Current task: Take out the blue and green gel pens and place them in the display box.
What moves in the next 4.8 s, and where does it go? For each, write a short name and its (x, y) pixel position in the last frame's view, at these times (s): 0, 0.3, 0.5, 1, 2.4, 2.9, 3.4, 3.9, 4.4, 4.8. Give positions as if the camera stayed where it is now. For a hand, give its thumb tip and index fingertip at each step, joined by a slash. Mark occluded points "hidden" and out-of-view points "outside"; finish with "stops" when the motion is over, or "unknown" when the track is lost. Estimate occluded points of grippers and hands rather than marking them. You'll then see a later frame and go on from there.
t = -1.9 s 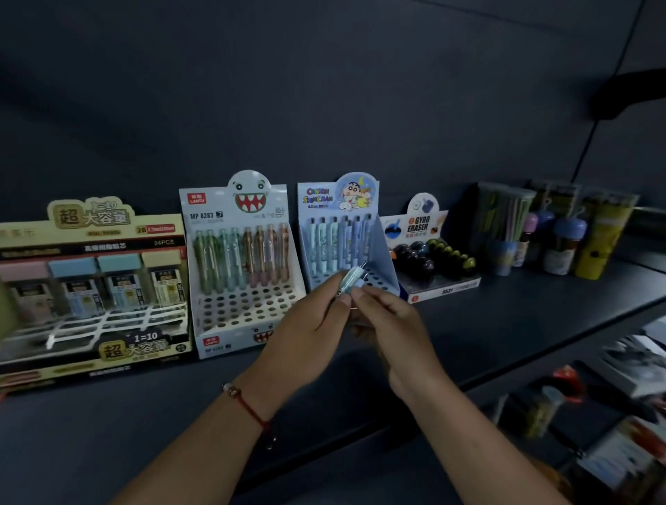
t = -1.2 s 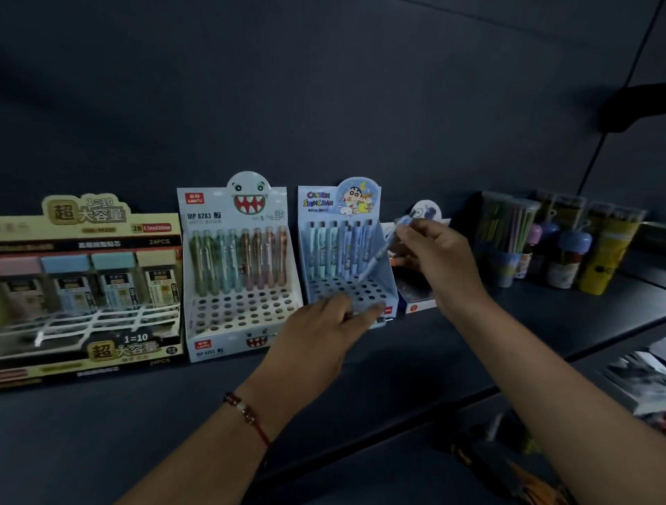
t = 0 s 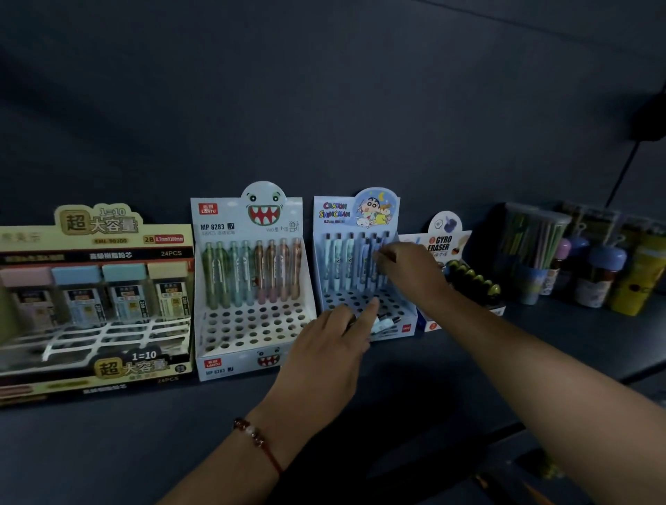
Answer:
mint green gel pen: (383, 325) (374, 317) (388, 328) (399, 348) (335, 257) (327, 268) stops
mint green gel pen: (386, 327) (376, 320) (391, 330) (396, 353) (362, 328) (360, 324) (363, 307) (390, 302) (356, 258) (343, 265)
left hand: (357, 346)/(368, 299) (354, 344)/(360, 293) (361, 358)/(377, 304) (384, 361)/(389, 312) (344, 346)/(353, 319) (343, 344)/(352, 314) (352, 321)/(360, 293) (362, 342)/(368, 310) (373, 360)/(356, 308) (373, 360)/(353, 307)
right hand: (376, 253)/(381, 271) (389, 288)/(375, 299) (393, 340)/(378, 345) (403, 345)/(395, 351) (336, 236)/(340, 227) (324, 259)/(331, 248) (379, 307)/(357, 302) (401, 295)/(392, 282) (363, 238)/(357, 228) (342, 253)/(345, 244)

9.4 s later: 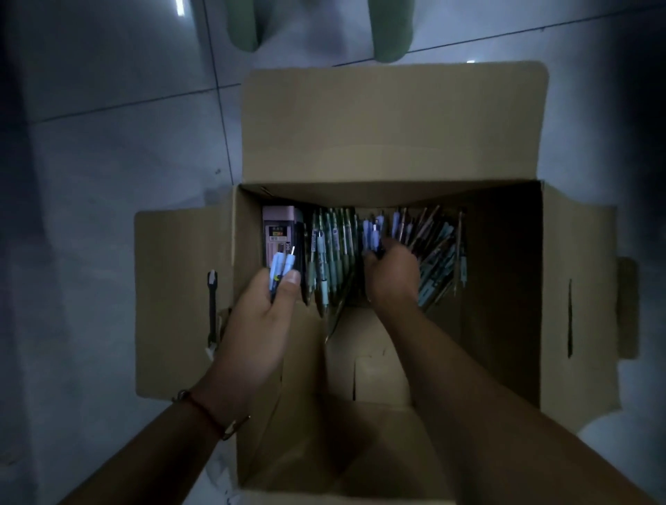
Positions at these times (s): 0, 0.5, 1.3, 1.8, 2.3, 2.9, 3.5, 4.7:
blue gel pen: (374, 235) (347, 305) hidden hidden hidden hidden hidden hidden
blue gel pen: (286, 269) (300, 289) hidden hidden hidden hidden hidden hidden
blue gel pen: (276, 271) (288, 290) hidden hidden hidden hidden hidden hidden
left hand: (293, 271)/(294, 295) (304, 292)/(314, 311) unknown
right hand: (369, 250)/(375, 248) (349, 286)/(330, 296) unknown

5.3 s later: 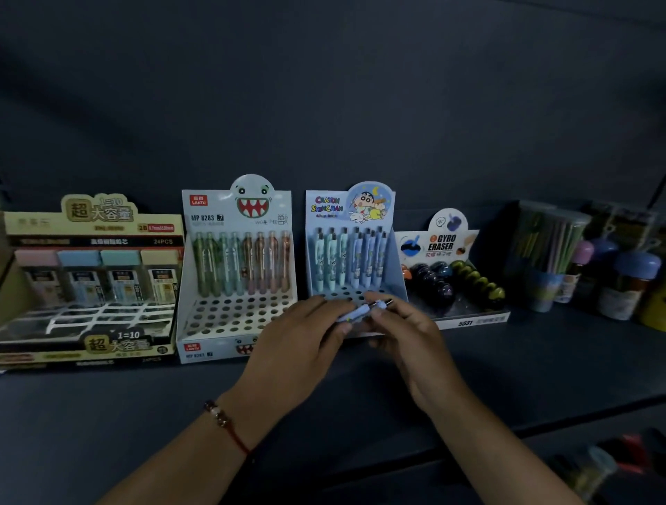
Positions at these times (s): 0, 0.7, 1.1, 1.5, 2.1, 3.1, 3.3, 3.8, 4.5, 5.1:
blue gel pen: (359, 311) (378, 258) (364, 261) (358, 262) (354, 260) (354, 260) (354, 260) (354, 260) (354, 260) hidden
blue gel pen: (353, 315) (366, 325) (359, 319) (354, 315) (347, 310) (402, 293) (408, 253) (378, 257) (373, 263) hidden
left hand: (346, 320)/(354, 302) (350, 329)/(358, 314) (344, 323)/(355, 311) (343, 318)/(352, 306) (339, 315)/(347, 299) (356, 340)/(365, 316) (356, 352)/(357, 319) (357, 351)/(362, 306) (358, 351)/(359, 317) outside
right hand: (372, 308)/(361, 298) (380, 242)/(371, 233) (366, 248)/(367, 236) (362, 253)/(363, 243) (369, 269)/(369, 249) (422, 267)/(414, 263) (429, 226)/(424, 223) (383, 230)/(383, 225) (372, 252)/(376, 243) outside

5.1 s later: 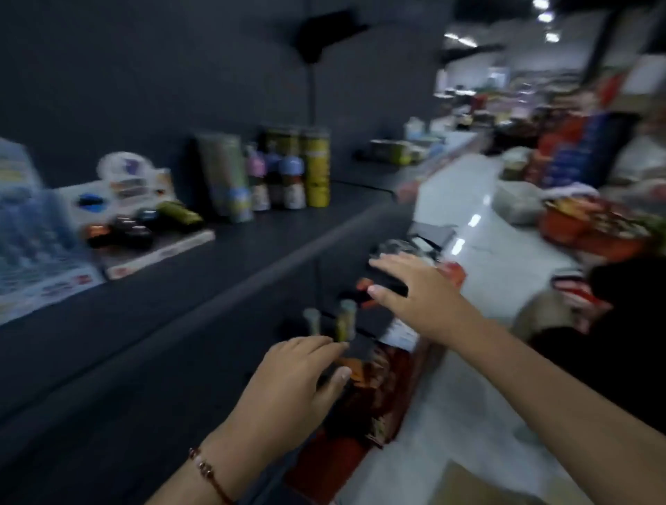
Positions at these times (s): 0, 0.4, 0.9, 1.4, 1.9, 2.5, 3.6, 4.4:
left hand: (355, 365)/(356, 337) outside outside outside outside outside outside outside
right hand: (366, 287)/(367, 258) outside outside outside outside outside outside outside

